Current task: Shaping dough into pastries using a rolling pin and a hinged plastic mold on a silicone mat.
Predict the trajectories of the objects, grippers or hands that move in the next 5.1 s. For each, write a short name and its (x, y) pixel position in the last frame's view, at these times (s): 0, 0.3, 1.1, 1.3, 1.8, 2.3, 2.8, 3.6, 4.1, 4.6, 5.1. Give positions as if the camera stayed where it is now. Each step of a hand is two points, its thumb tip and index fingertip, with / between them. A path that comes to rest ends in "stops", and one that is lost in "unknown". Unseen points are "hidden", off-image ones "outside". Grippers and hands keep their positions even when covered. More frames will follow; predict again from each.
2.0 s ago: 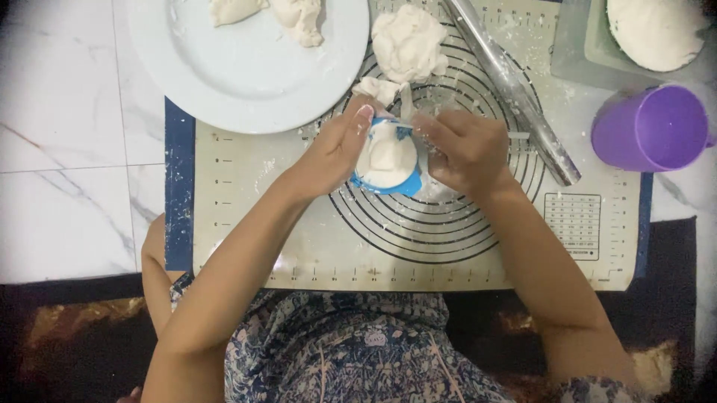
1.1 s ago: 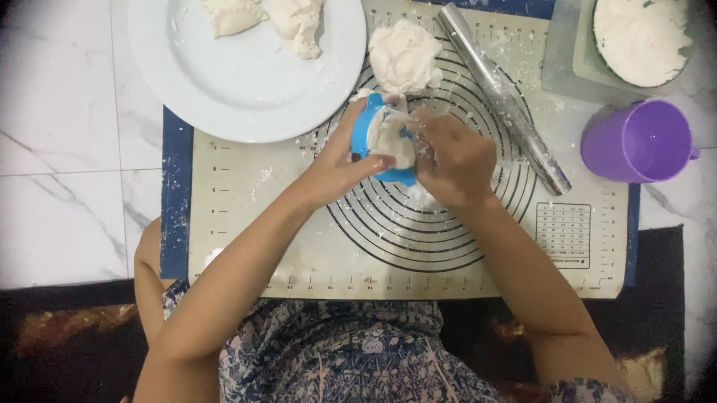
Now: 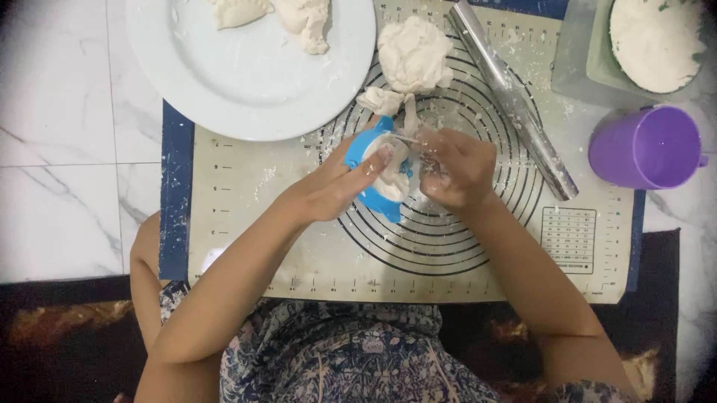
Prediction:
blue hinged plastic mold: (374, 170) (378, 182) (383, 199) (381, 180) (377, 127) (366, 131) (367, 136) (362, 138) (364, 140) (343, 119) (347, 107)
clear plastic knife: (417, 143) (421, 153) (445, 158) (453, 151) (444, 133) (430, 142) (415, 134) (429, 146) (432, 150) (410, 141) (408, 126)
small folded piece of dough: (389, 169) (393, 182) (401, 190) (394, 179) (381, 139) (367, 147) (378, 153) (369, 161) (367, 166) (360, 135) (357, 128)
left hand: (376, 140)/(404, 164) (386, 150)/(411, 175) (396, 163)/(401, 174) (385, 141)/(415, 157) (361, 119)/(397, 88) (329, 102)/(395, 78) (360, 144)/(401, 92) (341, 150)/(390, 89) (338, 146)/(403, 103) (337, 138)/(377, 63) (341, 139)/(378, 45)
right hand: (421, 153)/(409, 138) (424, 167)/(407, 144) (426, 168)/(406, 164) (434, 151)/(405, 148) (444, 132)/(432, 123) (424, 136)/(410, 136) (416, 134)/(414, 135) (431, 145)/(421, 142) (413, 147)/(391, 143) (416, 142)/(405, 135) (429, 143)/(413, 121)

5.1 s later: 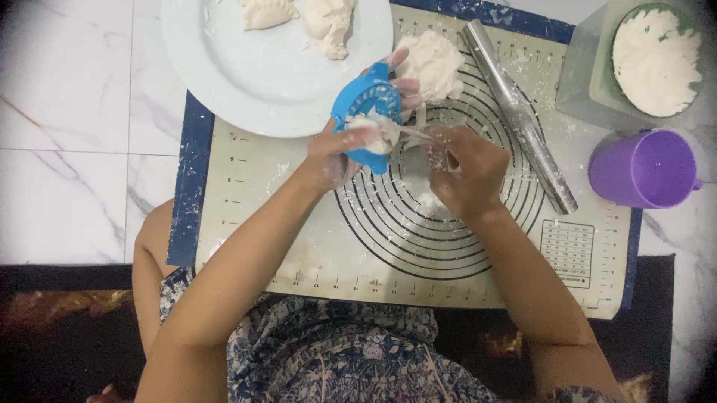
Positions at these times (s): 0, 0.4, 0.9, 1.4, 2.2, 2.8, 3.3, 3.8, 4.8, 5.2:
blue hinged plastic mold: (367, 112) (391, 149) (421, 132) (411, 127) (409, 145) (402, 149) (399, 163) (402, 181) (393, 164) (369, 107)
clear plastic knife: (421, 134) (444, 150) (485, 127) (465, 128) (428, 140) (427, 142) (441, 145) (437, 151) (482, 130) (414, 153)
small folded piece of dough: (375, 132) (389, 170) (411, 143) (400, 138) (409, 160) (399, 163) (397, 163) (400, 178) (398, 166) (377, 121)
left hand: (362, 141)/(399, 57) (372, 182)/(415, 86) (396, 143)/(421, 99) (397, 106)/(433, 105) (400, 128)/(424, 115) (386, 120)/(423, 125) (383, 123)/(414, 131) (388, 131)/(425, 184) (384, 126)/(407, 151) (354, 104)/(381, 88)
right hand: (439, 152)/(427, 130) (419, 147)/(425, 127) (460, 121)/(459, 129) (423, 131)/(456, 117) (424, 141)/(428, 140) (435, 139)/(431, 143) (438, 136)/(427, 141) (437, 138)/(421, 152) (424, 149)/(420, 158) (420, 160)/(418, 150)

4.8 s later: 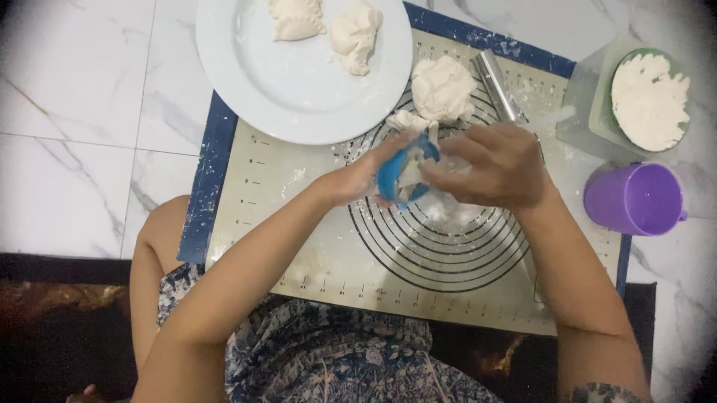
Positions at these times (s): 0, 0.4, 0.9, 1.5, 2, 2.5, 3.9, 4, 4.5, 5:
blue hinged plastic mold: (406, 170) (386, 115) (388, 123) (376, 113) (383, 120) (387, 121) (397, 128) (394, 127) (395, 122) (400, 129)
clear plastic knife: (493, 141) (425, 161) (444, 168) (432, 145) (459, 159) (453, 161) (466, 169) (457, 171) (459, 160) (446, 142)
small folded piece of dough: (410, 172) (392, 129) (401, 140) (382, 121) (391, 134) (393, 132) (401, 137) (397, 133) (404, 124) (418, 120)
left hand: (402, 133)/(417, 159) (372, 112)/(397, 100) (374, 148)/(412, 74) (351, 104)/(385, 102) (377, 96)/(412, 97) (358, 97)/(400, 97) (374, 105)/(418, 103) (365, 110)/(409, 107) (382, 106)/(426, 106) (388, 107)/(423, 116)
right hand: (438, 156)/(433, 165) (431, 168)/(428, 158) (424, 173)/(401, 162) (429, 147)/(419, 138) (434, 157)/(417, 152) (436, 156)/(412, 150) (437, 161)/(417, 153) (432, 161)/(416, 150) (440, 152)/(433, 148) (440, 136)/(442, 135)

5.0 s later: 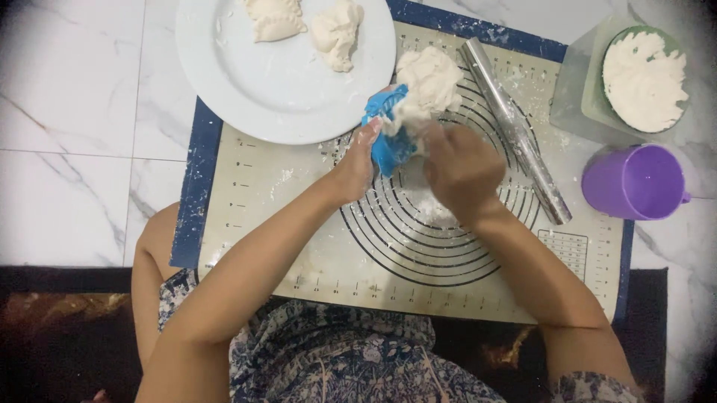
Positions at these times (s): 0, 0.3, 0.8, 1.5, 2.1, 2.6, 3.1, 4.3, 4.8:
blue hinged plastic mold: (388, 128) (388, 123) (394, 120) (402, 105) (419, 108) (423, 115) (419, 105) (427, 110) (428, 112)
clear plastic knife: (435, 139) (454, 143) (439, 137) (453, 125) (446, 126) (446, 127) (443, 117) (464, 133) (461, 126)
small folded piece of dough: (406, 118) (408, 130) (414, 146) stops
left hand: (373, 106)/(410, 114) (379, 106)/(411, 89) (392, 112)/(402, 86) (389, 99)/(392, 100) (414, 131)/(404, 113) (404, 125)/(410, 115) (394, 108)/(406, 97) (391, 107)/(411, 92) (406, 125)/(404, 101)
right hand: (429, 133)/(431, 132) (429, 140)/(430, 141) (436, 133)/(444, 133) (435, 120)/(458, 123) (442, 120)/(442, 130) (438, 117)/(437, 135) (443, 114)/(449, 125) (438, 122)/(463, 109) (440, 113)/(462, 104)

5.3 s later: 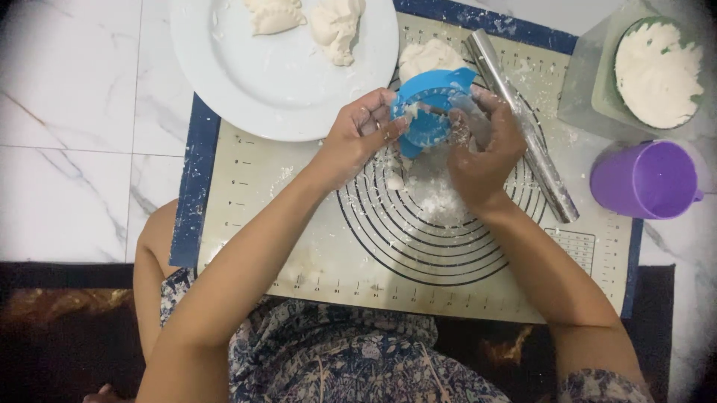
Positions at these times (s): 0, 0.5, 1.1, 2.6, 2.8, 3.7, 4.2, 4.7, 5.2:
blue hinged plastic mold: (431, 110) (430, 102) (438, 98) (436, 91) (429, 91) (415, 116) (371, 97) (385, 136) (382, 147)
clear plastic knife: (466, 116) (450, 119) (451, 116) (455, 111) (457, 104) (457, 101) (445, 114) (449, 137) (454, 160)
left hand: (409, 123)/(410, 107) (402, 117)/(403, 98) (411, 127)/(417, 101) (409, 115)/(414, 107) (401, 111)/(404, 108) (396, 112)/(392, 122) (337, 82)/(371, 53) (396, 134)/(410, 103) (398, 154)/(407, 115)
right hand: (450, 109)/(468, 98) (452, 120)/(456, 117) (449, 118)/(441, 123) (453, 110)/(449, 114) (452, 111)/(442, 114) (455, 100)/(460, 96) (436, 125)/(442, 109) (431, 132)/(425, 122) (416, 142)/(408, 145)

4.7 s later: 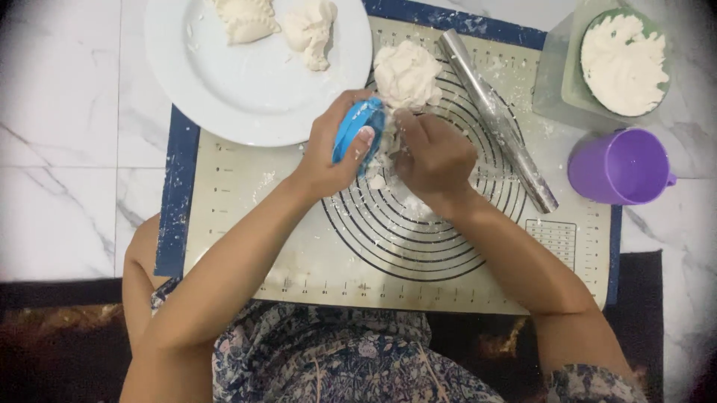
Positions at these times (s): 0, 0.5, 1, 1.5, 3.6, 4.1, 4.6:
blue hinged plastic mold: (358, 134) (354, 145) (351, 147) (343, 138) hidden hidden (344, 150)
clear plastic knife: (424, 131) (430, 154) (434, 152) (441, 153) hidden (473, 167) (464, 157)
left hand: (368, 132)/(380, 100) (370, 151)/(376, 112) (366, 160)/(370, 113) (361, 154)/(365, 102) unknown
right hand: (405, 127)/(399, 118) (392, 139)/(384, 142) (392, 158)/(370, 146) (384, 152)/(376, 154) unknown

